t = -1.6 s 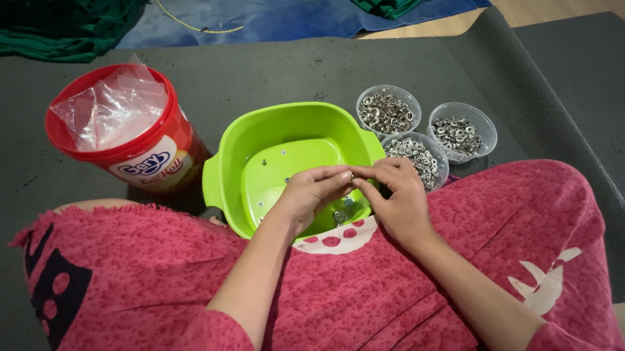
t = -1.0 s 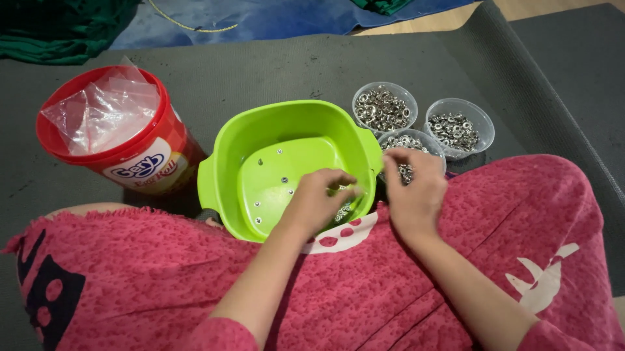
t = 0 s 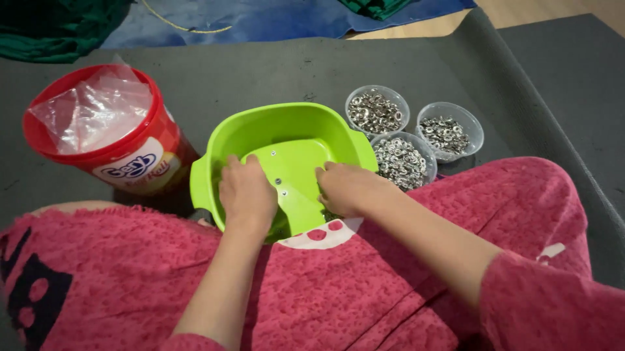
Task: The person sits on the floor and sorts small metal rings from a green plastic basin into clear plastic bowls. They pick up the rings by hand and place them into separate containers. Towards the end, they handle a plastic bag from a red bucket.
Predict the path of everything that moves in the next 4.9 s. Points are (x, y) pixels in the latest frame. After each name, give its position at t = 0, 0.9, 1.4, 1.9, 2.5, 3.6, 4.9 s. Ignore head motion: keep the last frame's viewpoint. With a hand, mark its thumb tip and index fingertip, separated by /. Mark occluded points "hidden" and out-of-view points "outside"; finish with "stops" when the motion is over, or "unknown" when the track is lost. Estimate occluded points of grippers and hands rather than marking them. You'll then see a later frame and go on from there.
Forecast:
left hand: (252, 183)/(253, 168) (301, 235)/(303, 231) (311, 226)/(312, 227) (315, 225)/(315, 229) (312, 223)/(312, 228) (306, 232)/(315, 226) (334, 182)/(334, 174)
right hand: (322, 199)/(322, 181) (312, 229)/(311, 229) (315, 195)/(308, 190) (408, 145)/(406, 132) (418, 147)/(408, 134) (414, 141)/(413, 130) (438, 149)/(433, 133)

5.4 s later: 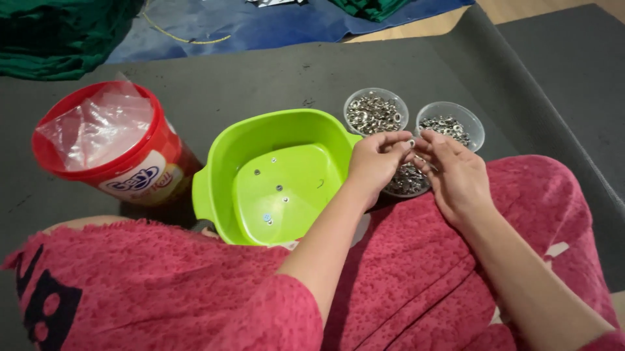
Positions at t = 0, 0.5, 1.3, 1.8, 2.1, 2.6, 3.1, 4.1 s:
left hand: (408, 145)/(409, 134) (307, 190)/(300, 164) (317, 227)/(321, 233) (321, 202)/(326, 197) (340, 201)/(341, 177) (312, 231)/(318, 216) (318, 217)/(321, 216) (358, 170)/(360, 168)
right hand: (437, 138)/(424, 132) (449, 128)/(482, 122) (412, 152)/(409, 124) (373, 168)/(362, 160) (343, 197)/(340, 184) (384, 157)/(388, 138) (337, 211)/(329, 203) (444, 133)/(442, 130)

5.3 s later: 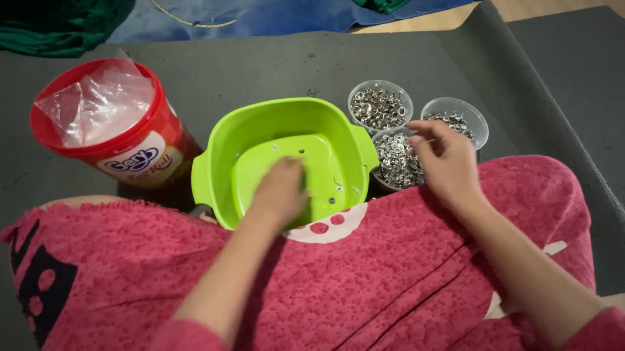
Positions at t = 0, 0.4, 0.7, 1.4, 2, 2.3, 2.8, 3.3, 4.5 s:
green plastic basin: (284, 163) (284, 163) (284, 163) (284, 163) (284, 163) (284, 163) (284, 163) (284, 163) (272, 127)
left hand: (306, 194)/(300, 168) (257, 217)/(265, 210) (260, 213)/(266, 213) (267, 216)/(274, 201) (274, 198)/(274, 204) (299, 182)/(297, 175) (394, 157)/(398, 144) (340, 216)/(314, 189) (312, 168)/(303, 178)
right hand: (416, 139)/(407, 125) (326, 167)/(298, 156) (330, 166)/(296, 159) (330, 190)/(314, 183) (336, 193)/(333, 197) (320, 169)/(313, 167) (401, 151)/(403, 140) (410, 157)/(405, 144) (377, 208)/(373, 205)

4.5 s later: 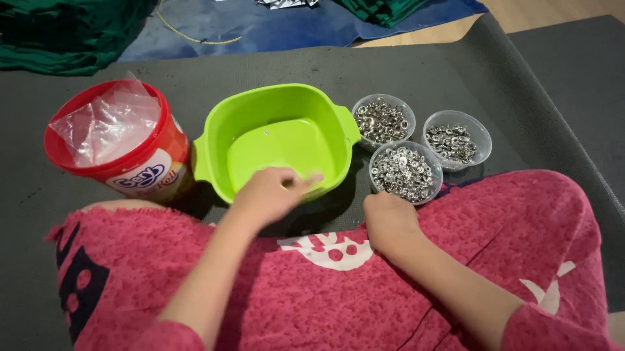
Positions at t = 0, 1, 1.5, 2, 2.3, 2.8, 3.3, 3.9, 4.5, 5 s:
green plastic basin: (276, 142) (274, 145) (274, 145) (274, 145) (274, 145) (272, 129) (249, 101) stops
clear bowl of metal rings: (405, 174) (405, 174) (405, 174) (405, 174) (405, 174) (405, 174) (405, 174) (405, 176) (327, 173) (307, 175)
small metal ring: (267, 134) (297, 127) (313, 123) (388, 122) hidden hidden hidden hidden hidden hidden
left hand: (316, 183)/(307, 193) (250, 158)/(259, 159) (311, 133)/(319, 124) (383, 132)/(393, 128) (375, 155)/(395, 132) (310, 176)/(315, 170) (279, 155)/(275, 138) (326, 198)/(329, 191) (295, 165)/(297, 132) (272, 177)/(279, 164)
right hand: (382, 223)/(378, 219) (418, 176)/(412, 184) (332, 254)/(345, 246) (340, 254)/(351, 255) (334, 253)/(341, 250) (337, 247)/(340, 250) (338, 241)/(343, 253) (439, 183)/(442, 195) (354, 190)/(354, 188) (331, 192)/(333, 193)

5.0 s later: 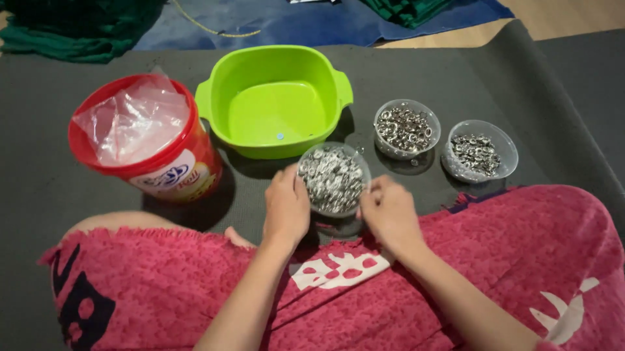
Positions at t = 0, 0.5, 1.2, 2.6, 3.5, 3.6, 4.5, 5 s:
clear bowl of metal rings: (333, 179) (339, 182) (340, 184) (344, 178) (313, 182) (311, 181) (315, 176) (317, 176)
small metal ring: (360, 149) (360, 149) (360, 149) hidden hidden hidden hidden (420, 117)
left hand: (296, 180)/(303, 166) (305, 184)/(311, 168) (307, 186)/(310, 171) (307, 181)/(309, 162) (277, 184)/(283, 172) (275, 183)/(282, 172) (274, 172)/(282, 168) (275, 169)/(287, 175)
right hand: (358, 199)/(357, 199) (368, 202)/(362, 196) (369, 202)/(365, 195) (373, 197)/(375, 185) (366, 168)/(352, 148) (372, 174)/(351, 146) (366, 156)/(362, 155) (426, 121)/(419, 118)

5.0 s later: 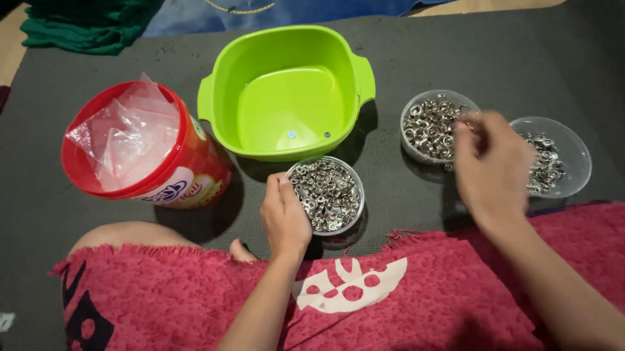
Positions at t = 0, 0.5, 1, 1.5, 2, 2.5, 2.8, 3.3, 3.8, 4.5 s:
red bucket: (145, 147) (145, 147) (145, 147) (117, 156) (164, 198) (277, 232) (253, 284) stops
clear bowl of metal rings: (325, 196) (325, 194) (303, 208) (284, 233) (378, 212) (342, 330) stops
small clear plastic bag: hidden hidden hidden hidden hidden hidden (293, 198) (294, 182) (281, 134) (299, 152)
pile of clear plastic bags: (126, 136) (126, 136) (126, 136) (126, 136) (173, 181) (288, 206) (289, 220) (260, 280) stops
left hand: (281, 182)/(295, 186) (283, 182)/(294, 183) (263, 186)/(274, 185) (176, 185)/(142, 166) (202, 257)/(207, 242) (288, 264)/(297, 248) (260, 287)/(286, 233) (285, 152)/(288, 155) (224, 134)/(254, 130) (262, 151)/(275, 175)
right hand: (465, 129)/(457, 123) (448, 175)/(447, 170) (506, 149)/(505, 149) (360, 194)/(361, 196) (426, 197)/(418, 194) (415, 154)/(404, 132) (309, 226)/(289, 203) (278, 200)/(278, 143) (313, 145)/(335, 95) (342, 129)/(342, 137)

